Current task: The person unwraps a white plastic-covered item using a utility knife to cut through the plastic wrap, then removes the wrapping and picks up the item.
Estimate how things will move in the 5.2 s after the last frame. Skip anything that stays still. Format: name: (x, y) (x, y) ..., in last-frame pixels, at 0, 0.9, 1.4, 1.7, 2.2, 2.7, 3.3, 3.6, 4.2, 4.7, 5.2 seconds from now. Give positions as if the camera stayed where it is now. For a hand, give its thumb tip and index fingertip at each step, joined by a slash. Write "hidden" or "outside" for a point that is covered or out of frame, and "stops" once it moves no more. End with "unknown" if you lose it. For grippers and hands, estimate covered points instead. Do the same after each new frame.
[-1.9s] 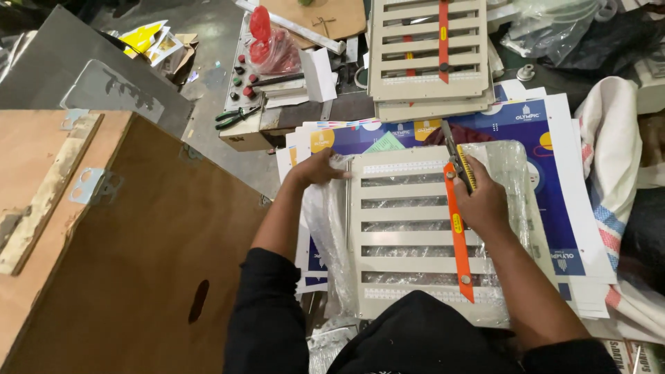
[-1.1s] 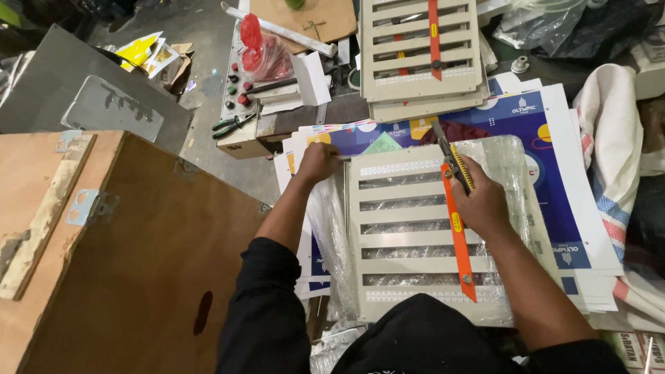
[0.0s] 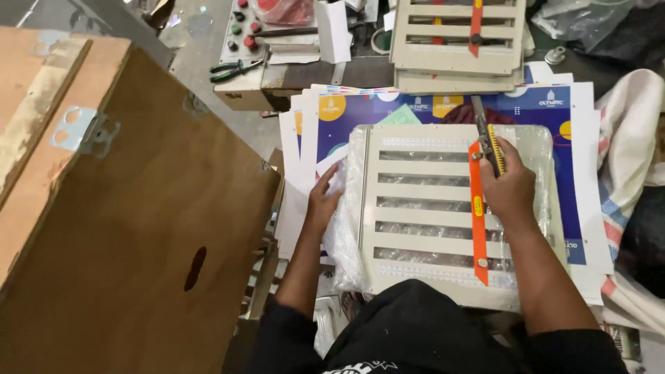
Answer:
yellow utility knife: (489, 142) (486, 134) (551, 144) (664, 219) (544, 253) (540, 253) (553, 259) (576, 263) (562, 224) (514, 222) (528, 234)
white slotted plate with orange bar: (439, 208) (439, 208) (439, 208) (439, 208) (432, 208) (421, 210) (467, 216) (418, 226) (381, 230) (379, 226) (378, 224)
clear plastic wrap: (348, 223) (342, 219) (446, 202) (446, 202) (446, 202) (499, 209) (506, 209) (532, 215) (473, 219) stops
left hand: (345, 188)/(342, 167) (345, 295)/(345, 286) (309, 259)/(310, 249) (323, 248)/(320, 235) (369, 241)/(351, 242) (367, 231)/(373, 228) (426, 244)/(439, 215) (357, 263)/(364, 229) (324, 289)/(329, 255) (322, 274)/(328, 247) (318, 225)/(320, 217)
right hand: (483, 159)/(498, 137) (489, 154)/(496, 133) (558, 150)/(552, 134) (650, 233)/(653, 217) (498, 276)/(539, 254) (518, 271)/(527, 261) (521, 260)/(534, 256) (537, 258)/(554, 256) (562, 245)/(570, 230) (520, 251)/(536, 234) (467, 255)/(471, 239)

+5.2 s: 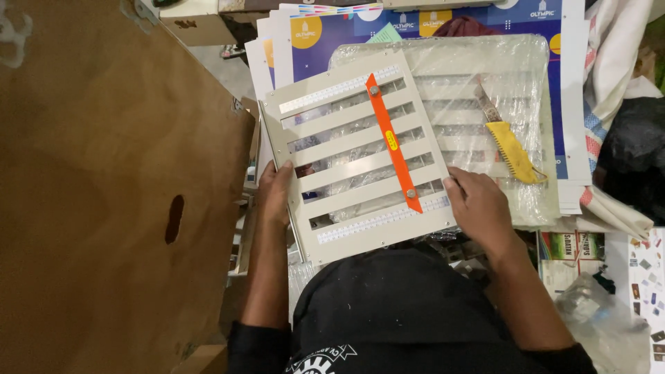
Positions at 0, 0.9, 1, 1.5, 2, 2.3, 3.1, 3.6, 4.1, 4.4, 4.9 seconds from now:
white slotted plate with orange bar: (356, 158) (356, 155) (354, 157) (358, 158) (375, 132) (384, 132) (382, 140) (375, 132) (439, 135) (445, 170) (412, 177)
left hand: (292, 163)/(294, 156) (290, 159)/(296, 154) (289, 157)/(296, 155) (289, 164)/(286, 149) (289, 152)/(281, 129) (298, 149)/(292, 129) (289, 149)/(295, 137) (273, 168)/(281, 153) (370, 250)/(380, 235) (281, 224)/(291, 217) (305, 143)/(319, 143)
right hand: (447, 183)/(452, 167) (442, 175)/(446, 158) (429, 176)/(435, 154) (448, 173)/(448, 160) (481, 182)/(484, 149) (484, 180)/(486, 149) (483, 181)/(479, 155) (519, 169)/(504, 146) outside/(642, 15) (485, 63)/(516, 71) (415, 88)/(433, 84)

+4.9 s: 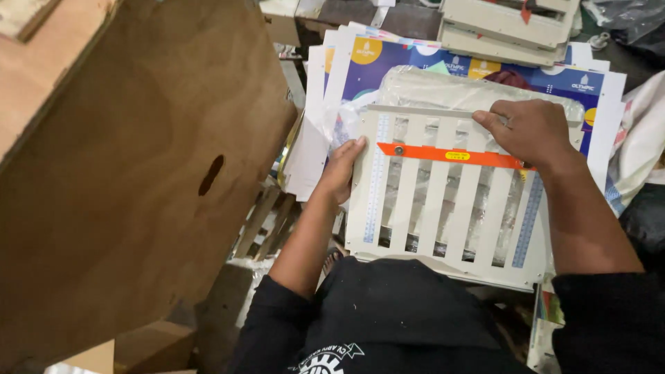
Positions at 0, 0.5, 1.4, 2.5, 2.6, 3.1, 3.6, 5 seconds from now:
white slotted plate with orange bar: (455, 192) (458, 185) (453, 186) (450, 202) (449, 202) (444, 202) (446, 197) (448, 198)
left hand: (362, 140)/(372, 146) (370, 143)/(374, 145) (372, 144)/(378, 146) (375, 148)/(378, 151) stops
right hand: (476, 118)/(490, 121) (385, 165)/(401, 146) (385, 159)/(397, 151) (392, 165)/(400, 154) (400, 165)/(398, 155) (501, 170)/(519, 181) (505, 173)/(521, 178) (516, 186)/(538, 167)

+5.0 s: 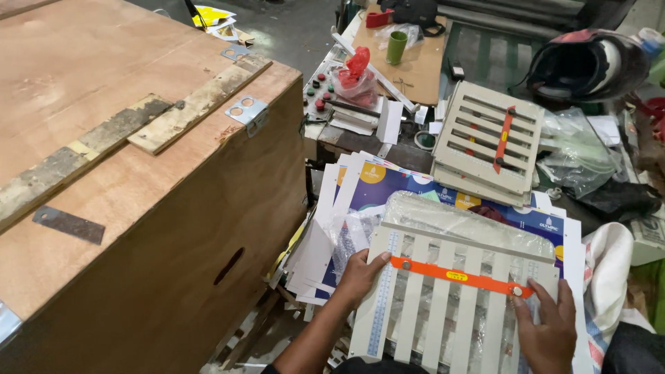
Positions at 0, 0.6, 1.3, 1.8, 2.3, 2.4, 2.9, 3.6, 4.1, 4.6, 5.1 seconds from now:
right hand: (514, 302)/(532, 286) (527, 304)/(535, 291) (532, 303)/(541, 289) (531, 299)/(538, 290) (533, 299)/(543, 293) (532, 300)/(542, 292) (515, 304)/(529, 295) (514, 303)/(534, 288) (514, 297)/(516, 286) (517, 299)/(515, 288) (415, 272)/(433, 256)

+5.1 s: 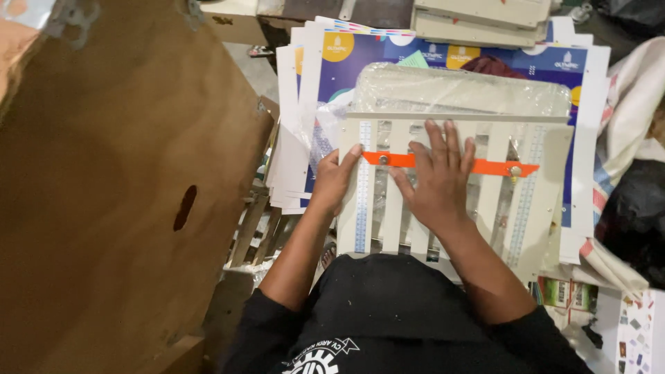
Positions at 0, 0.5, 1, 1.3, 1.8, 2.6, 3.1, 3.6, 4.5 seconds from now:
white slotted plate with orange bar: (447, 193) (444, 191) (445, 191) (445, 191) (440, 192) (431, 191) stops
left hand: (359, 148)/(363, 154) (360, 154)/(363, 155) (361, 159)/(362, 155) (353, 165)/(359, 154) (364, 165)/(361, 153) (360, 166)/(357, 154) (351, 169)/(349, 159) (351, 169)/(350, 158) (348, 170)/(345, 160)
right hand: (392, 172)/(413, 148) (392, 171)/(409, 158) (392, 174)/(412, 171) (447, 173)/(453, 153) (512, 188)/(516, 156) (502, 184)/(500, 173) (497, 194)/(541, 160) (495, 191)/(500, 167) (499, 198)/(530, 174)

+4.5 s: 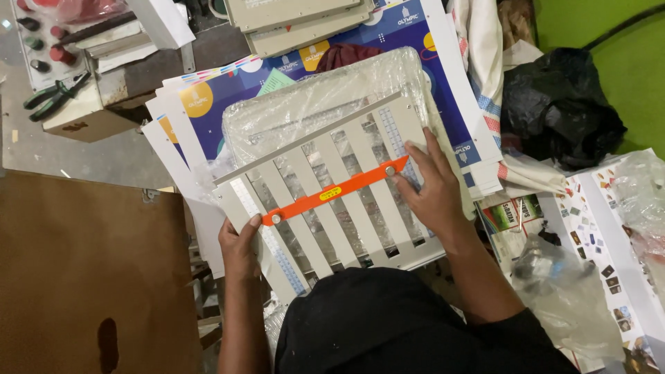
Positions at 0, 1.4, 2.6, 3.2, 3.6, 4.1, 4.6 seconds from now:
right hand: (395, 178)/(407, 146) (393, 176)/(411, 149) (390, 179)/(381, 164) (390, 179)/(385, 161) (390, 180)/(385, 164) (409, 183)/(407, 162) (426, 173)/(425, 163)

